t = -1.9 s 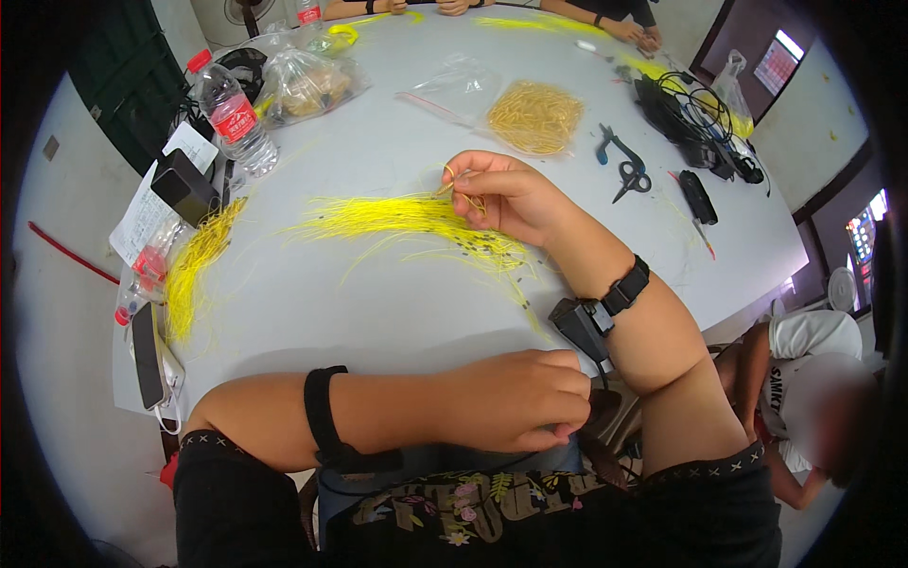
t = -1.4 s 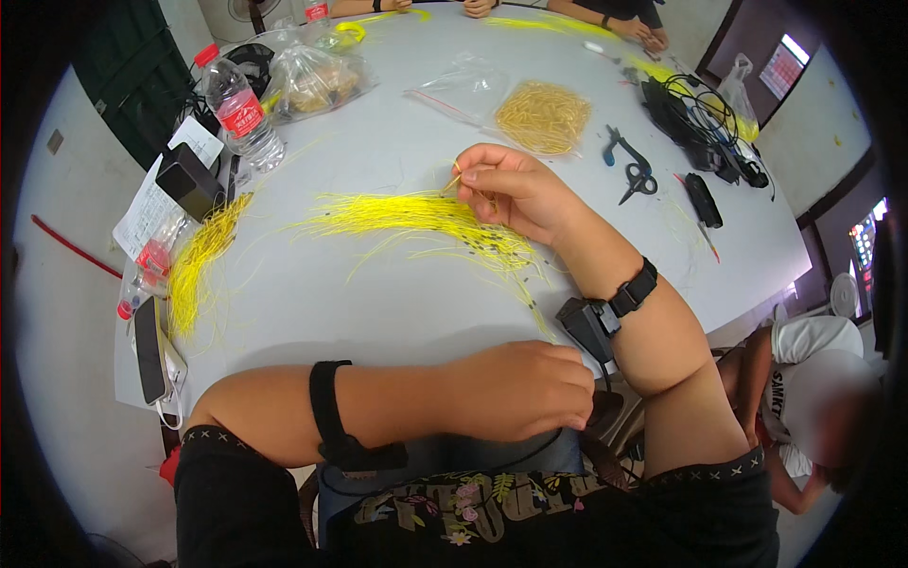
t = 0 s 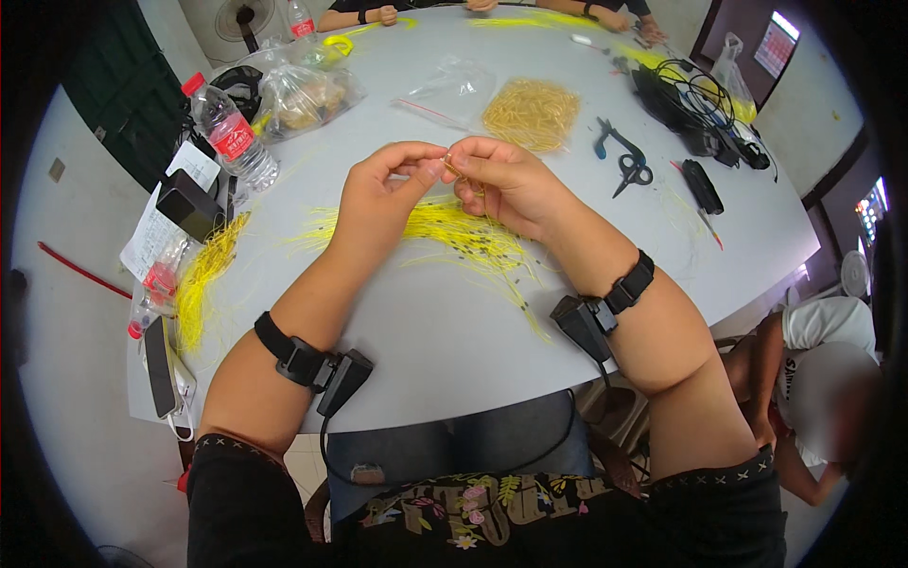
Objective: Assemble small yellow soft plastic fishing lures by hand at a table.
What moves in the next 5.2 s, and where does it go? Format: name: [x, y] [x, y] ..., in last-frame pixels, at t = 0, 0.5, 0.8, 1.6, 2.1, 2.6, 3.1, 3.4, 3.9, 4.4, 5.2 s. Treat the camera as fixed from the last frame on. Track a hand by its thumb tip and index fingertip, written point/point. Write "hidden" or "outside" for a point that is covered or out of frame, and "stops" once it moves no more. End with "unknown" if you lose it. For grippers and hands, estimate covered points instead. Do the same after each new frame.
yellow strand with golden rubber loop: [450, 163] [439, 174] [359, 137] hidden hidden hidden hidden hidden hidden hidden hidden
thin yellow line with dark bead: hidden hidden hidden hidden hidden hidden hidden hidden hidden [465, 173] [476, 145]
golden rubber strip: hidden hidden hidden hidden hidden hidden [523, 151] [521, 152] [517, 143] [489, 141] [490, 156]
left hand: [438, 164]/[440, 148] [428, 157]/[435, 153] [352, 115]/[365, 114] [228, 224]/[223, 202] [499, 267]/[511, 255] [494, 254]/[498, 250] [499, 246]/[502, 241] [497, 249]/[498, 243] [498, 253]/[501, 250] [463, 176]/[460, 168] [461, 155]/[462, 146]
right hand: [460, 156]/[454, 162] [450, 165]/[446, 173] [444, 233]/[446, 236] [480, 167]/[481, 168] [535, 145]/[533, 136] [545, 145]/[538, 144] [542, 146]/[543, 142] [545, 149]/[540, 147] [520, 137]/[521, 129] [498, 148]/[488, 134] [507, 126]/[501, 131]

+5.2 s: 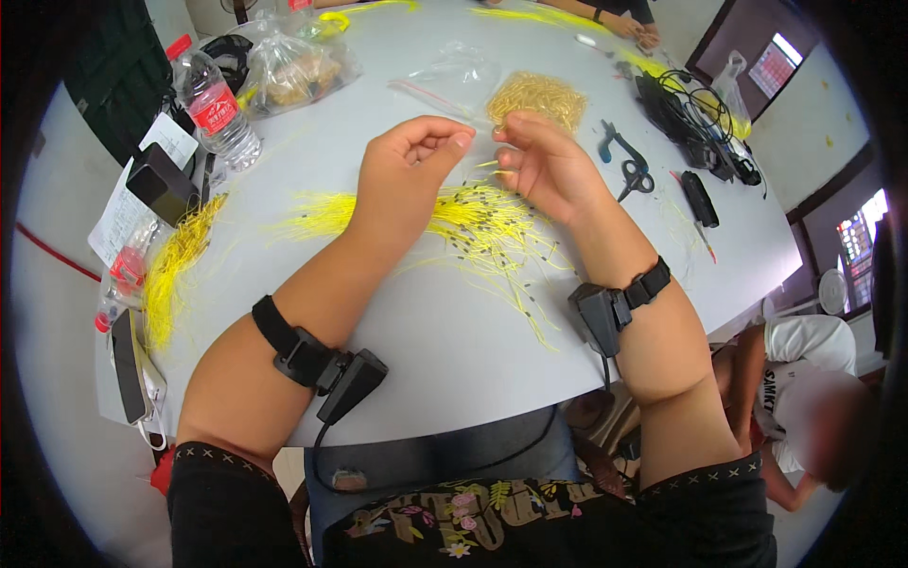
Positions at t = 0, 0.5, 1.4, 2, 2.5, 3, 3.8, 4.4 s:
thin yellow line with dark bead: [484, 136] [462, 119] [465, 168] [458, 168] [458, 167] [452, 166] [452, 168] [456, 159]
golden rubber strip: [497, 149] [475, 177] [482, 144] [477, 146] [474, 148] [460, 163] [455, 171] [451, 175]
left hand: [469, 146]/[469, 136] [433, 52]/[437, 39] [455, 184]/[448, 193] [449, 182]/[442, 190] [449, 178]/[441, 186] [448, 171]/[445, 178] [446, 170]/[441, 176] [454, 163]/[456, 160]
right hand: [519, 119]/[510, 124] [482, 159]/[473, 171] [491, 147]/[487, 139] [486, 152]/[481, 143] [483, 154]/[480, 145] [470, 166]/[466, 161] [467, 166]/[457, 165] [473, 159]/[462, 158]

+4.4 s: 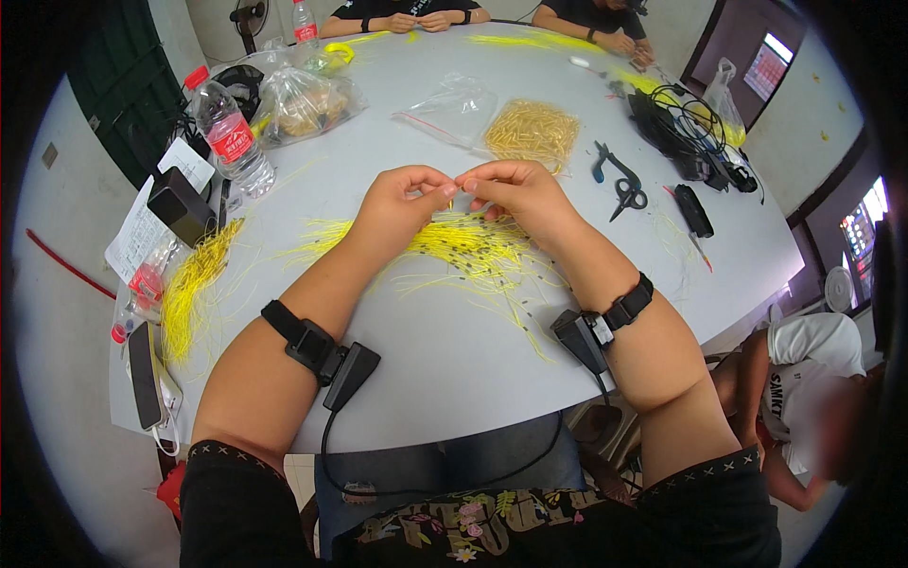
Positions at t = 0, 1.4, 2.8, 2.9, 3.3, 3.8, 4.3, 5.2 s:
thin yellow line with dark bead: [455, 187] [456, 189] [437, 163] [433, 163] [426, 160] [450, 160] [447, 161] [451, 169]
golden rubber strip: [451, 202] [452, 203] [456, 187] [456, 188] [460, 188] [432, 193] stops
left hand: [453, 191]/[455, 187] [453, 185]/[453, 191] [424, 163]/[438, 157] [414, 159]/[430, 156] [382, 129]/[402, 132] [414, 167]/[415, 189] [413, 164]/[416, 183] [427, 178]/[434, 195]
right hand: [471, 186]/[462, 186] [480, 184]/[475, 184] [491, 162]/[458, 165] [489, 162]/[454, 165] [491, 160]/[457, 167] [506, 146]/[466, 152] stops

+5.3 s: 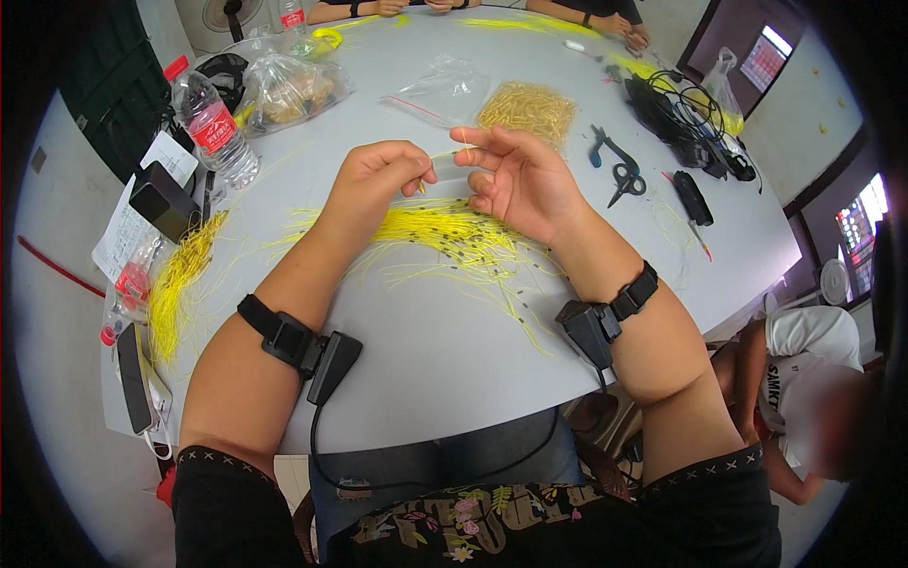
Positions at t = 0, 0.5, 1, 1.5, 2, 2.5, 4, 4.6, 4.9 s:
thin yellow line with dark bead: [445, 153] [452, 157] [456, 166] [453, 181] [437, 166] [448, 161] [448, 188] stops
golden rubber strip: [423, 186] [442, 171] [462, 157] [452, 172] [443, 187] [446, 178] [446, 174] [455, 179] [455, 180]
left hand: [419, 165]/[430, 179] [433, 168]/[443, 169] [440, 173]/[448, 176] [453, 178]/[459, 173] [433, 147]/[444, 149] [436, 161]/[436, 138] [426, 154]/[423, 136] [442, 184]/[447, 182] [444, 183]/[449, 181]
right hand: [499, 128]/[455, 137] [483, 146]/[450, 146] [469, 161]/[449, 163] [457, 185]/[447, 194] [460, 177]/[439, 186] [481, 150]/[449, 149] [460, 175]/[456, 174] stops

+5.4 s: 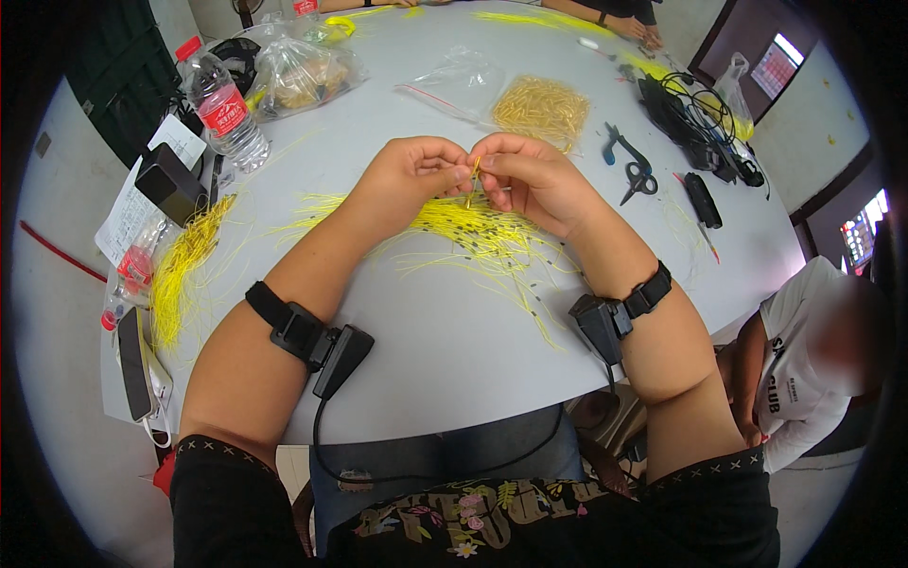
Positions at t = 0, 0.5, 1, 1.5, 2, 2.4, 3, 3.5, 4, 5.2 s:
thin yellow line with dark bead: [472, 183] [474, 182] [476, 180] [468, 173] [476, 168] [489, 173] [486, 148] [468, 137] [465, 135] [465, 160]
golden rubber strip: [475, 169] [476, 169] [476, 169] [468, 161] [477, 154] [492, 143] [523, 123] [512, 122] [515, 124] [497, 172]
right hand: [486, 160]/[476, 163] [486, 160]/[473, 162] [485, 157]/[480, 156] [478, 164]/[466, 154] [491, 142]/[480, 144] [508, 128]/[494, 133] [545, 108]/[532, 105] [542, 110]/[531, 108] [561, 103]/[547, 104] [477, 170]/[469, 157]

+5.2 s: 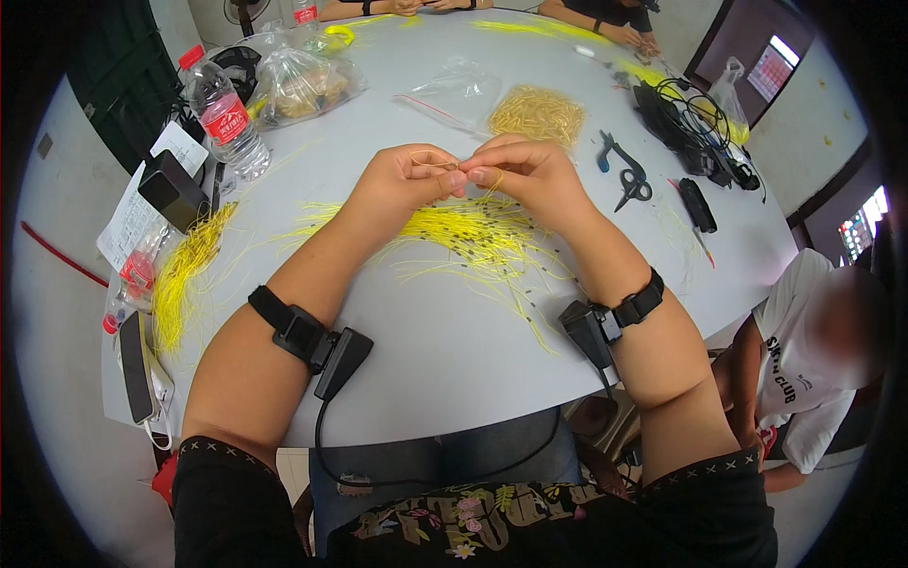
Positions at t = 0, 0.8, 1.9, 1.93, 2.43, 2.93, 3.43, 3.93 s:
thin yellow line with dark bead: [463, 170] [461, 168] [459, 173] [458, 168] [454, 170] [458, 173] [455, 148] [453, 179]
golden rubber strip: [494, 182] [492, 174] [526, 169] [526, 168] [528, 173] [536, 172] [539, 169] [528, 170]
left hand: [461, 178]/[465, 176] [457, 169]/[449, 167] [440, 151]/[458, 138] [447, 158]/[463, 142] [460, 182]/[465, 155] [457, 185]/[466, 159] [440, 155]/[433, 131] [426, 140]/[444, 153]

